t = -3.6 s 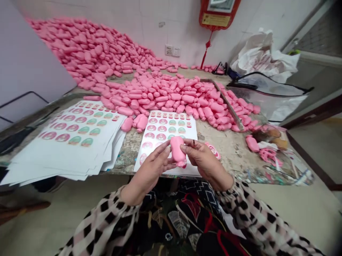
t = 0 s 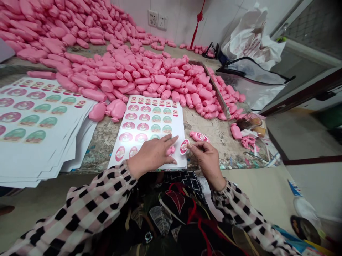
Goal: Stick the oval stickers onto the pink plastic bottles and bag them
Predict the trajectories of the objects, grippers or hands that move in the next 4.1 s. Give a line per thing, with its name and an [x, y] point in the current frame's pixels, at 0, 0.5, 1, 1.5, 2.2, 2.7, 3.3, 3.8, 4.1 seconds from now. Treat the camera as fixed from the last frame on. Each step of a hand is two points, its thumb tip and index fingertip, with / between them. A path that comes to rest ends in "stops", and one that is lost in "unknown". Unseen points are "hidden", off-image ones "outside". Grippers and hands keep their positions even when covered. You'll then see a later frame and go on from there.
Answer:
pink plastic bottle: [169, 151] [154, 151] [153, 153] [152, 153] [154, 156] [160, 156] [176, 149] [216, 134] [216, 136]
pink oval sticker: [184, 146] [160, 151] [156, 151] [156, 151] [157, 155] [161, 156] [176, 150] hidden hidden
left hand: [177, 157]/[177, 136] [149, 129]/[162, 136] [149, 131]/[163, 138] [148, 130]/[162, 139] [154, 135]/[166, 143] [158, 140]/[171, 146] [185, 161]/[180, 138] [180, 161]/[180, 146] [170, 160]/[172, 149]
right hand: [190, 146]/[192, 147] [165, 148]/[170, 150] [161, 150]/[166, 151] [161, 150]/[166, 151] [163, 154]/[166, 152] [163, 149]/[166, 151] [182, 141]/[178, 140] [213, 123]/[215, 123] [207, 109]/[206, 106]

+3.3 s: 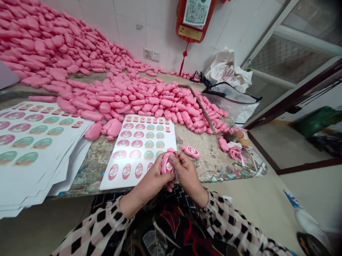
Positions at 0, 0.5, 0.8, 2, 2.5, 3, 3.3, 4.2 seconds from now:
pink plastic bottle: [168, 164] [206, 148] stops
pink plastic bottle: hidden hidden hidden [154, 175] [154, 174] [155, 174] [155, 173] [146, 174]
pink oval sticker: [169, 165] hidden hidden [208, 150] stops
pink oval sticker: hidden hidden [161, 169] [161, 169] [161, 169] [161, 170] [160, 170] [150, 172]
left hand: [177, 175]/[172, 153] [172, 176]/[173, 161] [162, 175]/[165, 164] [158, 179]/[158, 167] [158, 178]/[159, 165] [159, 179]/[160, 163] [159, 181]/[161, 161] [138, 152]/[154, 158]
right hand: [173, 156]/[170, 155] [202, 138]/[204, 138] [195, 126]/[194, 123] [169, 165]/[169, 165] [169, 167]/[168, 167] [166, 166]/[168, 168] [165, 166]/[168, 168] [156, 169]/[159, 170]

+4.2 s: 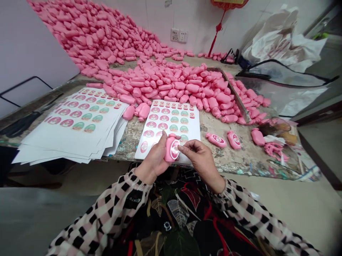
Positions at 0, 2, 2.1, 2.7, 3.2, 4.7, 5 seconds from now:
pink plastic bottle: [172, 149] [229, 132] [226, 136] stops
pink plastic bottle: hidden hidden hidden hidden [178, 144] [167, 153] [167, 153]
pink oval sticker: [175, 149] [229, 133] [224, 136] hidden hidden hidden hidden
left hand: [165, 130]/[179, 138] [197, 179]/[197, 159] [190, 172]/[192, 158] [182, 167]/[186, 157] [168, 138]/[179, 141] [169, 159]/[168, 146] [170, 158]/[169, 145]
right hand: [180, 147]/[183, 149] [228, 126]/[228, 127] [227, 125]/[230, 125] [215, 112]/[218, 111] [185, 157]/[182, 148] [182, 148]/[182, 148] [182, 148]/[181, 149]

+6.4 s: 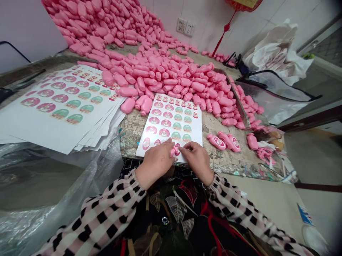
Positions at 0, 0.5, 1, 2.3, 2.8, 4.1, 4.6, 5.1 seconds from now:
pink plastic bottle: [216, 142] [216, 142] [216, 142] [216, 142] [216, 142] hidden [127, 139] hidden
pink plastic bottle: [173, 152] [170, 151] [163, 152] [176, 159] [210, 155] [143, 167] [43, 211] hidden
pink oval sticker: [177, 149] [183, 146] [168, 152] [178, 160] [212, 159] hidden hidden hidden
large clear plastic bag: [56, 188] [56, 188] [56, 188] [56, 188] [56, 188] [56, 188] [11, 213] [12, 217]
left hand: [175, 158]/[175, 146] [177, 158]/[175, 143] [158, 133]/[172, 138] [190, 161]/[184, 148] [217, 168]/[216, 160] [141, 172]/[154, 154] [81, 221]/[87, 220] [96, 216]/[105, 216]
right hand: [181, 148]/[184, 151] [188, 145]/[190, 148] [175, 150]/[178, 152] [181, 153]/[178, 154] [238, 138]/[238, 138] unknown

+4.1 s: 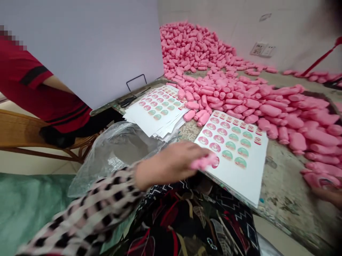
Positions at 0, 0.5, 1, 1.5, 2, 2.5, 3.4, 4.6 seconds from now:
pink plastic bottle: [203, 162] [135, 162] hidden hidden hidden hidden hidden hidden
pink plastic bottle: hidden hidden [204, 117] [204, 117] [204, 113] [204, 113] [200, 173] [212, 171]
large clear plastic bag: [118, 153] [122, 155] [123, 157] [122, 157] [123, 161] [121, 162] [129, 158] [129, 158]
left hand: [202, 165]/[213, 157] [148, 180]/[148, 183] [156, 182]/[158, 187] [157, 172]/[158, 161] [156, 168]/[155, 155] [150, 166]/[150, 155] [200, 178]/[200, 149] [212, 172]/[219, 165]

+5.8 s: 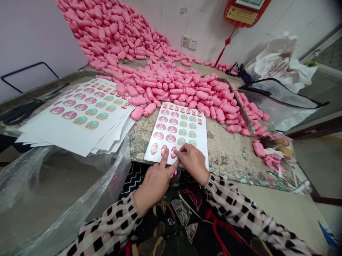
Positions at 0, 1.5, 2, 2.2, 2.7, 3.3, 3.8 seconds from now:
pink plastic bottle: [174, 173] [159, 162] [159, 164] [164, 166] hidden hidden hidden
pink plastic bottle: hidden hidden hidden hidden hidden [229, 125] [154, 167]
pink oval sticker: [174, 152] [162, 161] [161, 163] [165, 166] hidden hidden hidden
left hand: [168, 173]/[180, 157] [154, 146]/[169, 149] [156, 148]/[168, 149] [158, 149]/[171, 154] unknown
right hand: [177, 151]/[181, 154] [167, 162]/[170, 163] [168, 164]/[171, 163] [165, 162]/[168, 159] [185, 145]/[185, 145] [229, 127]/[229, 125] [167, 158]/[167, 156]

